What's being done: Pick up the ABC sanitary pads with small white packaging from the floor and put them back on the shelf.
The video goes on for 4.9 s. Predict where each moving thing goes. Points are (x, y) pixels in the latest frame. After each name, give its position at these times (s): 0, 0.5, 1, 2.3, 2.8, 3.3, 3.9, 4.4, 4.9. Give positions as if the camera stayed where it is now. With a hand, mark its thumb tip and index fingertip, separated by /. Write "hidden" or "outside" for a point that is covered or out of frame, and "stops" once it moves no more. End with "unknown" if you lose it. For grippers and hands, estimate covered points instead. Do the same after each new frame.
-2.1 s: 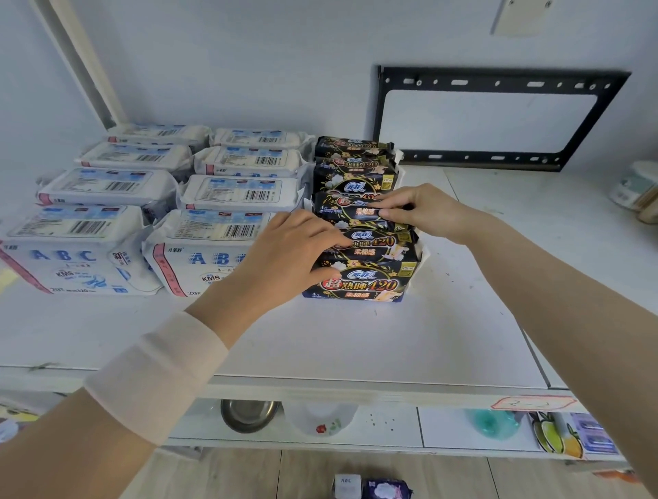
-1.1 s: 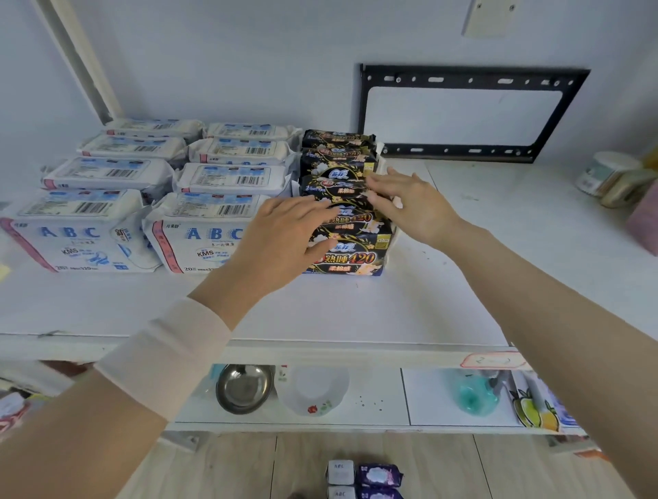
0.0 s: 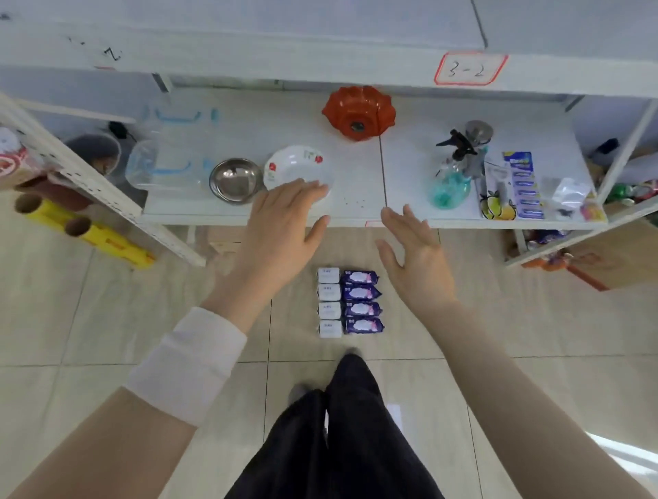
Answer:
small white ABC pad pack: (330, 329) (330, 329) (330, 329) (319, 345) (317, 343) (338, 340) (462, 312) (495, 5) outside
small white ABC pad pack: (329, 311) (329, 311) (329, 311) (327, 313) (329, 312) (378, 284) (496, 210) outside outside
left hand: (326, 216)/(321, 192) (327, 329)/(325, 309) (332, 346)/(328, 322) (317, 346)/(312, 332) (312, 347)/(306, 335) (329, 332)/(316, 327) (415, 287)/(394, 265) (453, 10)/outside outside
right hand: (380, 241)/(382, 218) (378, 346)/(376, 321) (347, 325)/(346, 310) (332, 322)/(332, 304) (334, 318)/(337, 299) (389, 286)/(394, 267) (528, 214)/(524, 183) outside outside

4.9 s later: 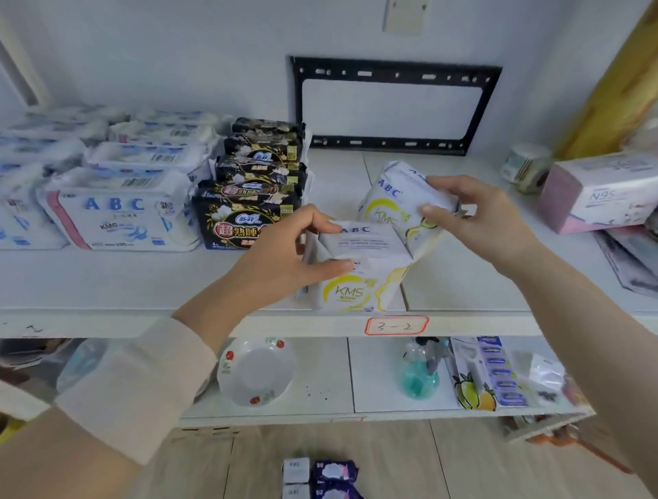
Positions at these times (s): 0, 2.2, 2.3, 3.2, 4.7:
small white ABC pad pack: (359, 266) hidden (347, 176) (339, 172) (338, 339)
small white ABC pad pack: (407, 206) (356, 140) (357, 141) (350, 136) hidden
right hand: (418, 205)/(421, 181) (363, 130)/(357, 134) (365, 127)/(359, 139) (354, 123)/(349, 134) outside/(393, 455)

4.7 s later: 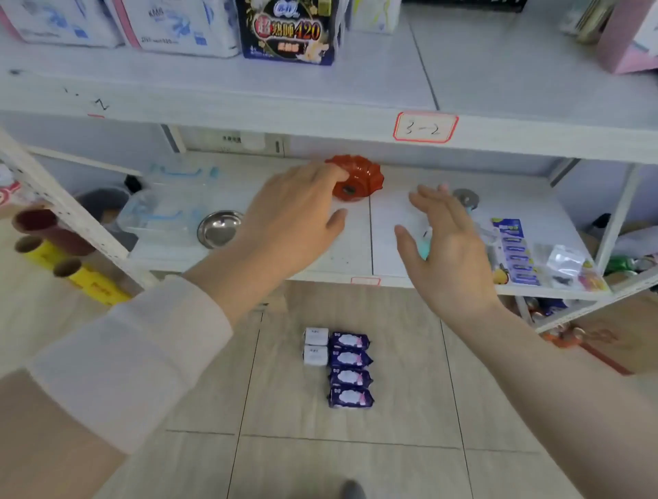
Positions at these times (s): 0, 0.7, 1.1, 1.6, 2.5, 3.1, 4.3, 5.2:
small white ABC pad pack: (316, 355) (316, 355) (316, 355) (313, 357) (296, 355) (308, 348) (404, 127) (398, 60)
small white ABC pad pack: (317, 336) (317, 336) (317, 336) (314, 337) (308, 328) (326, 292) (457, 28) outside
left hand: (348, 198)/(347, 160) (303, 364)/(302, 343) (305, 376)/(302, 351) (311, 368)/(305, 346) (293, 362)/(286, 345) (298, 353)/(289, 325) (394, 110)/(382, 52) (398, 42)/outside
right hand: (399, 225)/(410, 196) (351, 357)/(353, 335) (328, 349)/(330, 334) (320, 341)/(317, 330) (311, 333)/(311, 316) (330, 288)/(335, 269) (472, 26)/outside outside

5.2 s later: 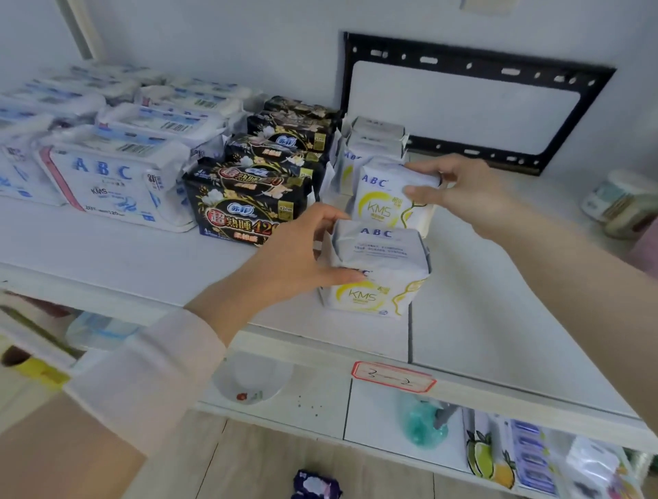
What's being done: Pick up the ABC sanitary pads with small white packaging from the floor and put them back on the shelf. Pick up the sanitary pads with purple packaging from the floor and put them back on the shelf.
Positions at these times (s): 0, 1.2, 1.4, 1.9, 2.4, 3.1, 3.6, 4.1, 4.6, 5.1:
small white ABC pad pack: (374, 268) (367, 234) (366, 231) (369, 230) (357, 225) stops
small white ABC pad pack: (395, 196) (372, 176) (373, 174) (372, 170) (371, 178) stops
left hand: (363, 280)/(351, 221) (353, 236)/(368, 194) (355, 230)/(370, 185) (354, 247)/(352, 200) (375, 254)/(383, 201) outside outside outside outside outside
right hand: (402, 189)/(403, 162) (383, 173)/(381, 176) (384, 164)/(376, 172) (389, 169)/(387, 162) (425, 226)/(441, 195) outside outside outside outside outside

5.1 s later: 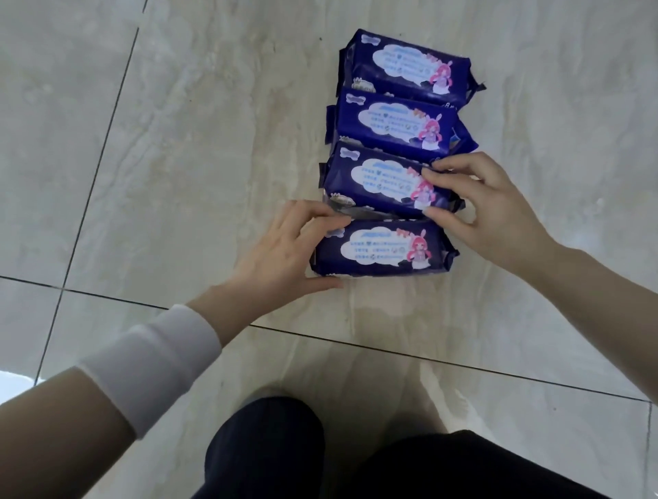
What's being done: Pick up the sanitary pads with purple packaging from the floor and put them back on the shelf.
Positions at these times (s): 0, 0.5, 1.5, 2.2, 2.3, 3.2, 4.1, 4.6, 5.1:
purple sanitary pad pack: (382, 248) (358, 301) hidden hidden hidden hidden hidden hidden hidden
left hand: (346, 276)/(343, 215) (333, 296)/(328, 249) unknown
right hand: (423, 202)/(425, 172) (405, 225)/(426, 177) unknown

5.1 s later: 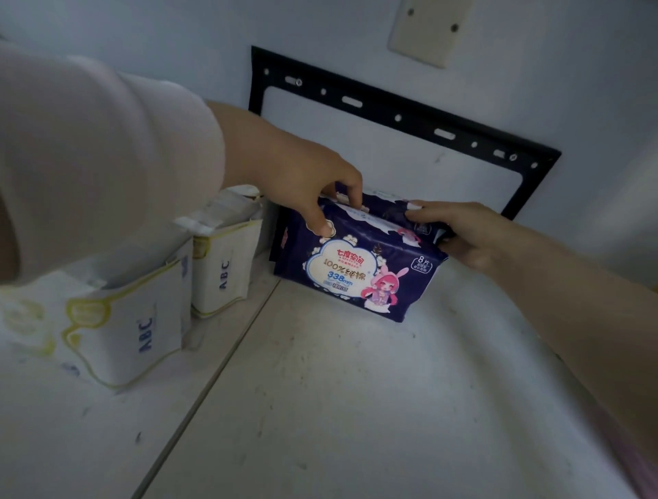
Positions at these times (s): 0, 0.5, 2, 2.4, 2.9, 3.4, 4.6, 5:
purple sanitary pad pack: (357, 259) (354, 253) (339, 266) (339, 266) hidden hidden hidden hidden
purple sanitary pad pack: (401, 212) (397, 210) (365, 208) (365, 208) hidden hidden hidden hidden
right hand: (402, 215)/(398, 206) (401, 199)/(397, 210) unknown

